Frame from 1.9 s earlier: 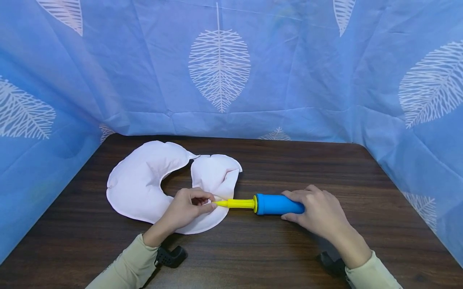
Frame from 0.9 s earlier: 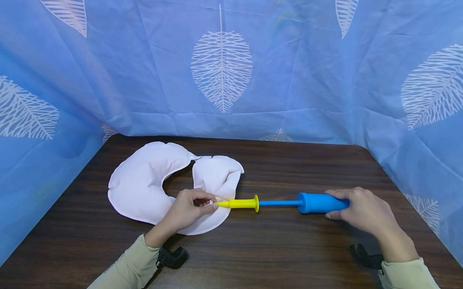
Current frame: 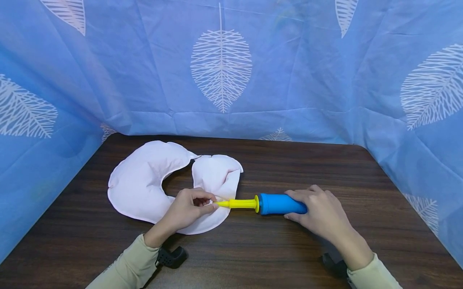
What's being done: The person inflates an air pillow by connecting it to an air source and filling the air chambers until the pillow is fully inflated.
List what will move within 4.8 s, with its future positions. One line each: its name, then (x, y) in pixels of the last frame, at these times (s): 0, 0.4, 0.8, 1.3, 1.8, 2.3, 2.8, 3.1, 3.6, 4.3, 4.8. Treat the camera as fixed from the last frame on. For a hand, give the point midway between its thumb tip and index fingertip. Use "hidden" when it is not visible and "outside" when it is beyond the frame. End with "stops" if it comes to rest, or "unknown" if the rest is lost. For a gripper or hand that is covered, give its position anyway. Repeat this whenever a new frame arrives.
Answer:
blue and yellow hand pump: (269, 205) (270, 205) (292, 203) (298, 202) (269, 205) (275, 204) (300, 202) (302, 201) (281, 204) (269, 205) (285, 204)
right hand: (292, 204) (292, 205) (314, 203) (319, 203) (291, 205) (296, 204) (322, 202) (325, 201) (302, 204) (291, 205) (308, 204)

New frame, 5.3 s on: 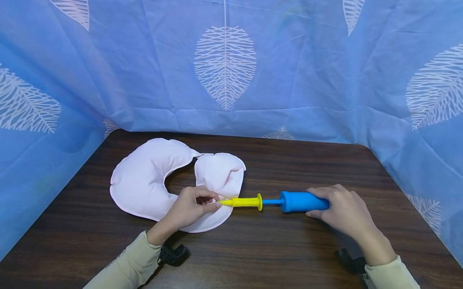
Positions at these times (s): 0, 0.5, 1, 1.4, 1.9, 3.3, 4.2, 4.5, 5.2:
blue and yellow hand pump: (290, 201) (272, 204) (283, 203) (307, 201) (315, 200) (279, 204) (311, 201) (306, 201) (273, 205)
right hand: (312, 202) (292, 204) (304, 202) (330, 201) (338, 201) (301, 203) (335, 201) (327, 202) (294, 205)

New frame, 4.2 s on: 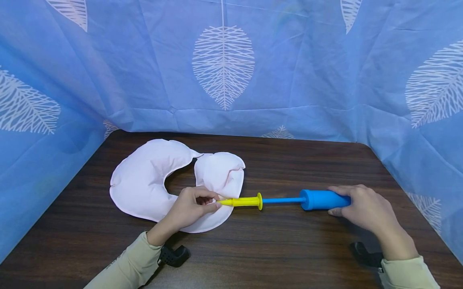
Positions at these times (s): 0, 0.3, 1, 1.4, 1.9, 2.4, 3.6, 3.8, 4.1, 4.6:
blue and yellow hand pump: (311, 200) (306, 200) (272, 204) (273, 204) (300, 200) (310, 201) (273, 204) (272, 204) (278, 204) (305, 200)
right hand: (335, 200) (327, 201) (293, 204) (295, 204) (323, 200) (333, 200) (293, 204) (293, 204) (300, 203) (329, 200)

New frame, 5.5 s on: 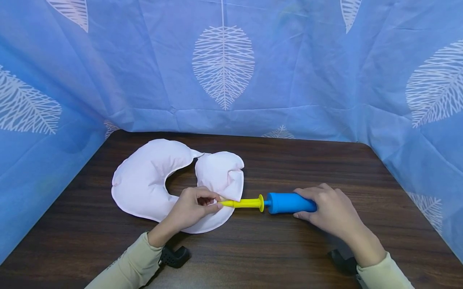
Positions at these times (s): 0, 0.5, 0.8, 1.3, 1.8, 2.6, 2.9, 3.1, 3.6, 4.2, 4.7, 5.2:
blue and yellow hand pump: (279, 203) (274, 204) (287, 202) (308, 200) (297, 201) (274, 203) (288, 202) (300, 201) (310, 200) (285, 201) (273, 203) (277, 203)
right hand: (300, 202) (296, 204) (310, 201) (331, 198) (319, 199) (296, 201) (311, 201) (324, 200) (333, 199) (307, 199) (294, 202) (300, 203)

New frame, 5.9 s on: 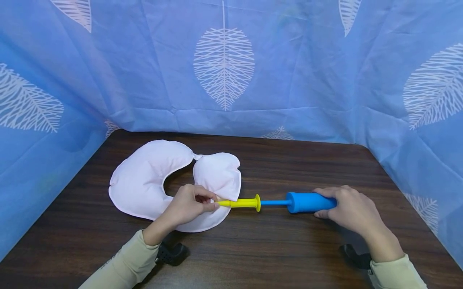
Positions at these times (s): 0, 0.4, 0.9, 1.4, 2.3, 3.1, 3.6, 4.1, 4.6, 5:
blue and yellow hand pump: (297, 202) (286, 202) (269, 204) (278, 203) (299, 202) (269, 203) (282, 201) (302, 200) (304, 200) (294, 200)
right hand: (319, 202) (308, 202) (289, 203) (300, 203) (320, 202) (289, 203) (304, 200) (325, 199) (327, 200) (315, 200)

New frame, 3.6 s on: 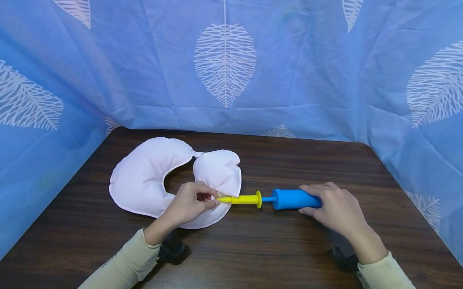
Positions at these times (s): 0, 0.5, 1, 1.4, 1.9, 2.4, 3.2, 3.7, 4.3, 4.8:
blue and yellow hand pump: (283, 199) (303, 198) (305, 198) (295, 198) (272, 202) (281, 200) (303, 199) (275, 201) (274, 202) (292, 199)
right hand: (305, 198) (327, 197) (328, 198) (317, 198) (292, 201) (304, 199) (324, 199) (298, 200) (296, 201) (314, 199)

